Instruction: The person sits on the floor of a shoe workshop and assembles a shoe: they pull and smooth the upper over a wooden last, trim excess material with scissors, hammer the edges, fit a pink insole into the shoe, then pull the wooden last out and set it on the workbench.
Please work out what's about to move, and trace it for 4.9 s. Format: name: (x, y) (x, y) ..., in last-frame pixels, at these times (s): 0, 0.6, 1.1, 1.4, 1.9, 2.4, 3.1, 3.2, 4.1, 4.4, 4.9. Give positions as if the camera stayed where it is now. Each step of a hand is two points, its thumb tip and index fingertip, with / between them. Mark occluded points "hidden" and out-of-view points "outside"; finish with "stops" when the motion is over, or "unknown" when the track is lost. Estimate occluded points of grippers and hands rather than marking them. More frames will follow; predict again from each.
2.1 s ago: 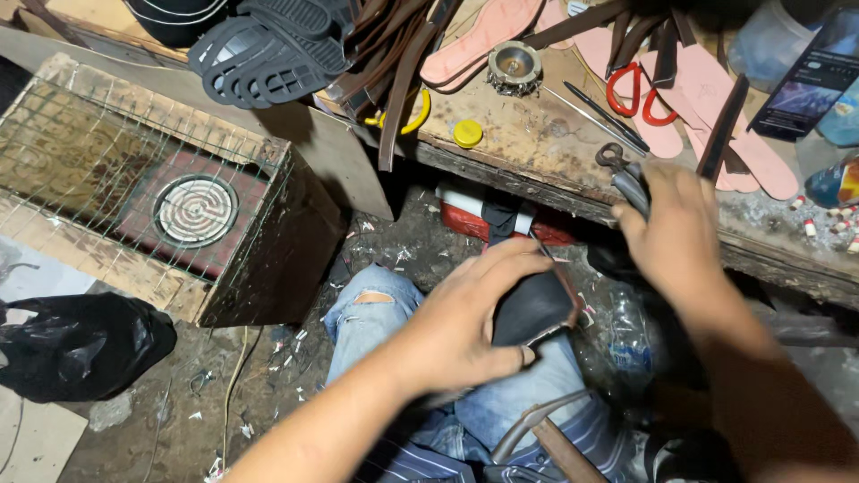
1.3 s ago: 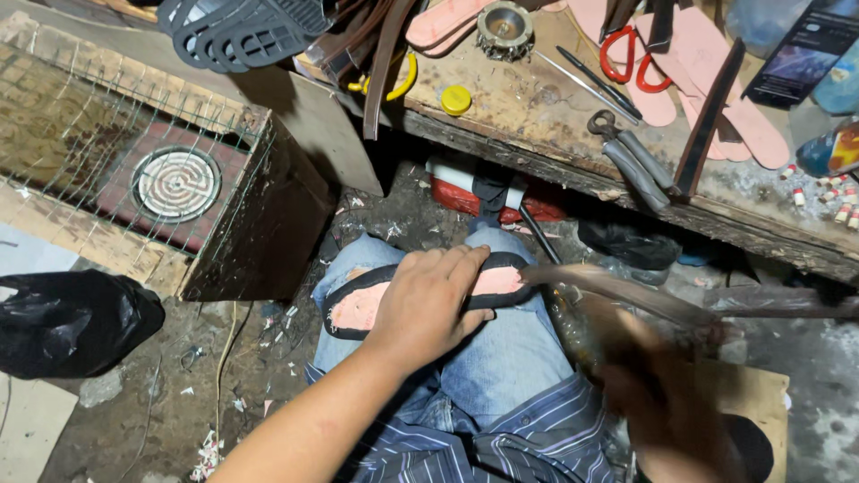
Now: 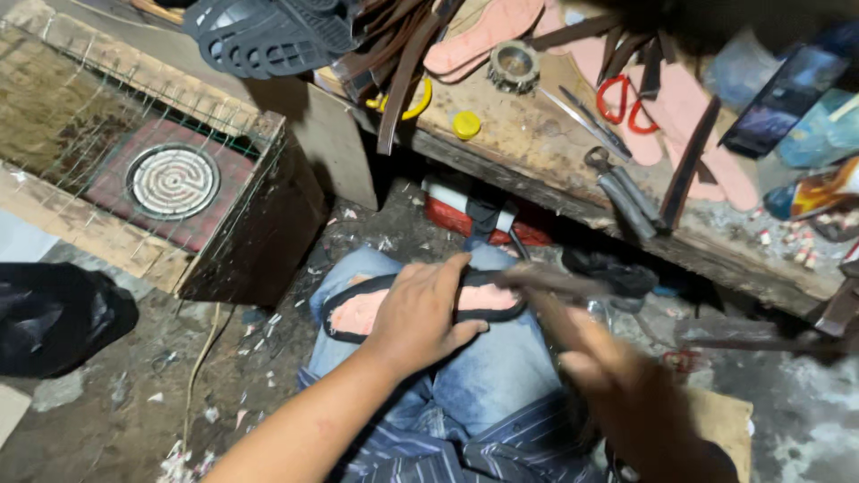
black shoe on a wooden last: (424, 305) (424, 302) (463, 289) (421, 299) (396, 311) (365, 333) (349, 364) (369, 327) (371, 315) (334, 336) (375, 375)
wooden-handled cobbler's hammer: (566, 315) (568, 351) (656, 326) (573, 351) (543, 332) (560, 296) (447, 307) (482, 299) (543, 361) (522, 358) (527, 414)
left hand: (483, 329)/(466, 252) (478, 326)/(471, 254) (480, 327)/(451, 248) (452, 327)/(414, 252) (427, 342)/(382, 268) (384, 380)/(340, 272) (271, 274)/(316, 274) (264, 269)/(298, 263) (289, 210)/(315, 237) (310, 205)/(329, 246) (389, 238)/(394, 279)
right hand: (576, 369)/(581, 328) (561, 371)/(574, 337) (640, 385)/(664, 312) (582, 391)/(597, 322) (565, 370)/(578, 298) (592, 365)/(597, 294) (474, 357)/(473, 296) (487, 358)/(490, 317) (513, 372)/(514, 340) (527, 371)/(525, 349) (560, 348)/(555, 327)

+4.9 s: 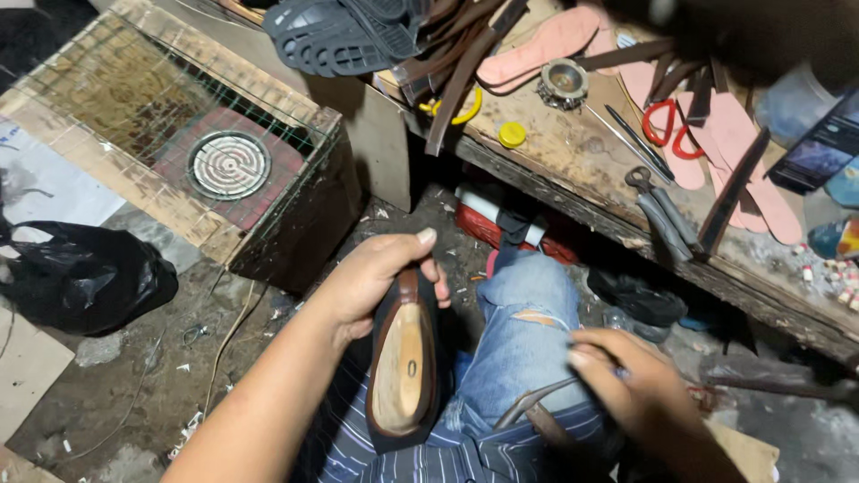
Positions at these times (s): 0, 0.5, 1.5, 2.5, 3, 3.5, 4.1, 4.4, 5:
black shoe on a wooden last: (404, 360) (421, 359) (376, 348) (401, 340) (374, 356) (349, 383) (364, 389) (371, 399) (401, 398)
red-handled scissors: (675, 119) (675, 119) (675, 119) (682, 154) (529, 340) (527, 369) (521, 379) (496, 375) (537, 287)
left hand: (432, 230)/(431, 270) (463, 239)/(461, 271) (365, 234)/(376, 262) (390, 246)/(411, 251) (382, 236)/(423, 242) (332, 277)/(414, 269) (374, 253)/(448, 277) (418, 280)/(457, 285) (447, 298)/(467, 320)
right hand: (582, 363)/(578, 343) (468, 307)/(485, 262) (534, 391)/(539, 389) (685, 164)/(676, 153) (534, 416)/(522, 348) (514, 412)/(498, 377) (531, 396)/(491, 390) (528, 394)/(487, 403) (492, 329)/(484, 289)

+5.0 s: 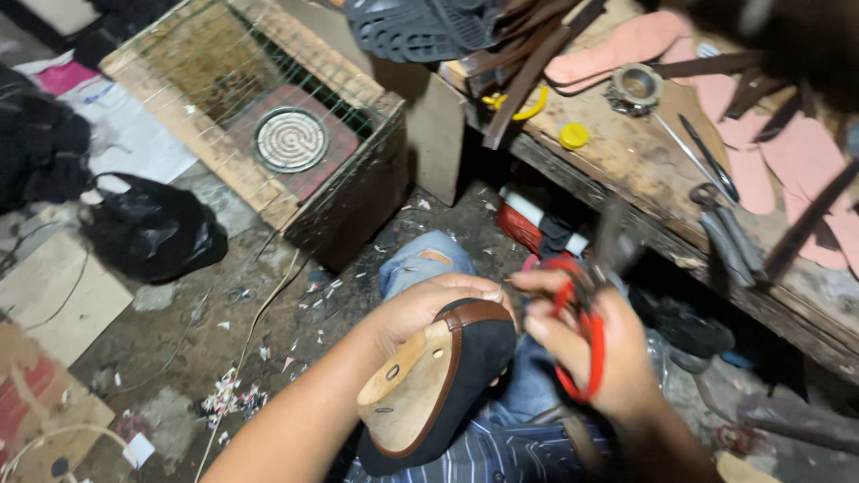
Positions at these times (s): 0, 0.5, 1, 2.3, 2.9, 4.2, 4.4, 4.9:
black shoe on a wooden last: (436, 382) (441, 367) (432, 316) (430, 330) (459, 323) (466, 293) (467, 294) (477, 299)
red-handled scissors: (588, 293) (558, 255) (669, 216) (514, 394) (532, 285) (501, 390) (502, 395) (515, 403)
left hand: (492, 292)/(510, 316) (478, 267)/(510, 314) (423, 275)/(477, 234) (423, 299)/(473, 250) (419, 287)/(424, 271) (434, 277)/(424, 267) (434, 279)/(424, 269) (447, 295)/(439, 275)
right hand: (535, 329)/(530, 289) (513, 285)/(531, 263) (653, 232)/(631, 238) (554, 426)/(517, 415) (470, 356)/(478, 277) (507, 445)/(489, 413) (509, 442)/(498, 412) (521, 443)/(514, 425)

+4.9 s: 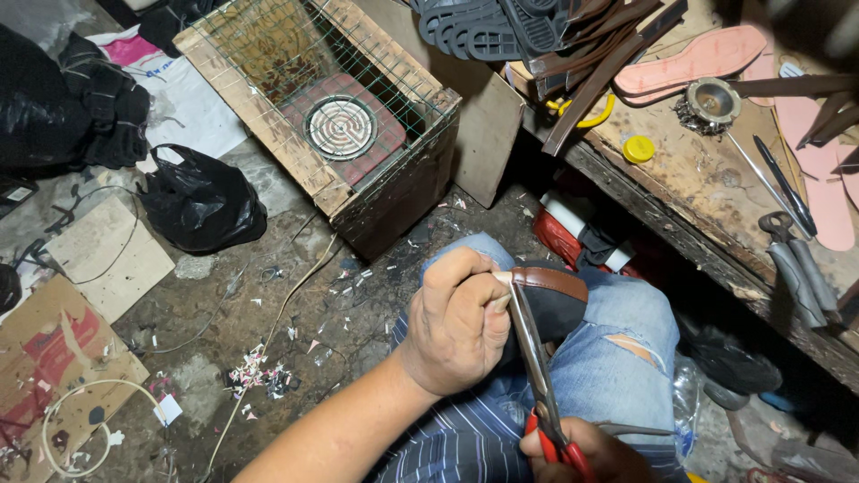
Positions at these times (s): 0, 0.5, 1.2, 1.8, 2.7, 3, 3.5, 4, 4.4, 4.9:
black shoe on a wooden last: (540, 309) (542, 306) (531, 307) (534, 296) (519, 269) (549, 287) (555, 297) (579, 303) stops
wooden-handled cobbler's hammer: (617, 448) (617, 448) (617, 448) (617, 448) (617, 448) (617, 448) (617, 448) (696, 445) (696, 365) (705, 281)
red-handled scissors: (546, 416) (541, 413) (614, 363) (617, 307) outside outside stops
left hand: (509, 301)/(502, 280) (512, 296)/(506, 277) (505, 283)/(498, 273) (539, 342)/(549, 237) (438, 223)/(473, 226) (451, 238)/(496, 246) (501, 274)/(489, 255) (569, 312)/(540, 285) (565, 318)/(543, 287) (569, 324)/(546, 286)
right hand: (547, 458)/(541, 438) (541, 453)/(540, 437) (561, 392)/(574, 362) (571, 341)/(574, 302) outside (729, 321)/(736, 295) (655, 336)/(673, 321) (650, 478)/(662, 447) (668, 397)/(691, 360) (679, 321)/(695, 269)

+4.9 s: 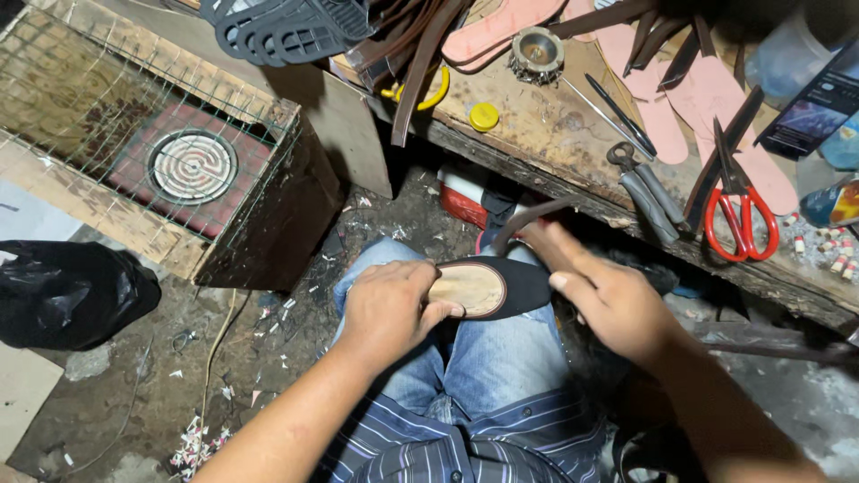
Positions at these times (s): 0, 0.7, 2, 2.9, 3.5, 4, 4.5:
black shoe on a wooden last: (463, 288) (460, 277) (461, 285) (343, 261) (348, 265) (337, 275) (332, 272)
wooden-handled cobbler's hammer: (548, 244) (559, 318) (585, 316) (482, 312) (435, 293) (441, 286) (417, 316)
left hand: (460, 312)/(430, 281) (455, 279)/(417, 260) (459, 303)/(428, 277) (316, 223)/(343, 227) (317, 223)/(348, 227) (300, 226)/(326, 216) (314, 216)/(324, 214)
right hand: (557, 275)/(559, 221) (559, 357)/(576, 318) (590, 339)/(604, 298) (488, 340)/(485, 300) (436, 316)/(440, 276) (448, 311)/(442, 282) (428, 341)/(429, 311)

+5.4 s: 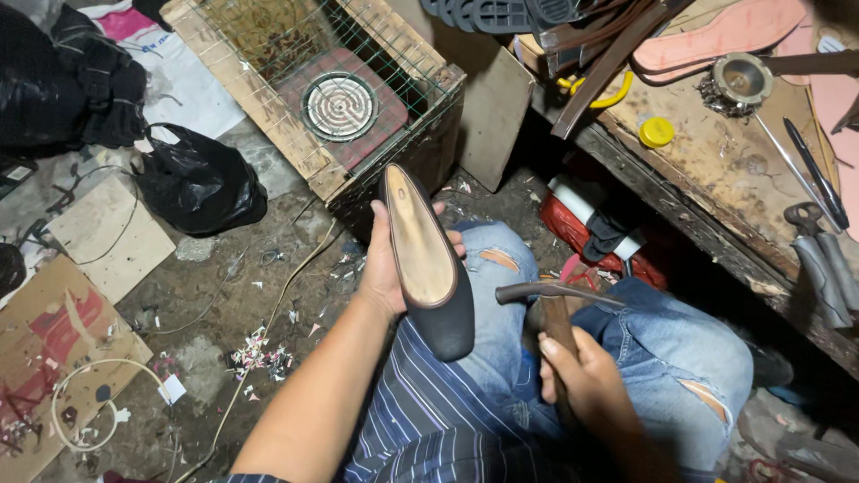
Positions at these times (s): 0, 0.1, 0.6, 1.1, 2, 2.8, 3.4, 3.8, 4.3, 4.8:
black shoe on a wooden last: (424, 262) (425, 268) (463, 267) (588, 292) (616, 318) (520, 287) (456, 233) (513, 252) (563, 294) (601, 323)
wooden-handled cobbler's hammer: (557, 322) (559, 328) (499, 388) (527, 405) (527, 405) (527, 405) (478, 398) (489, 406) stops
left hand: (375, 199)/(445, 207) (370, 202)/(450, 209) (424, 202)/(476, 201) (549, 263)/(555, 231) (610, 330)/(586, 267) (473, 213)/(524, 224) (415, 180)/(492, 181) (455, 211)/(535, 206) (534, 265)/(519, 244) (609, 333)/(568, 279)
right hand: (547, 349)/(540, 347) (554, 359)/(544, 358) (501, 425)/(515, 365) (626, 359)/(655, 294) (653, 278)/(628, 280) (579, 348)/(558, 312) (498, 433)/(489, 384) (528, 374)/(506, 337) (652, 303)/(648, 287) (684, 262)/(659, 284)

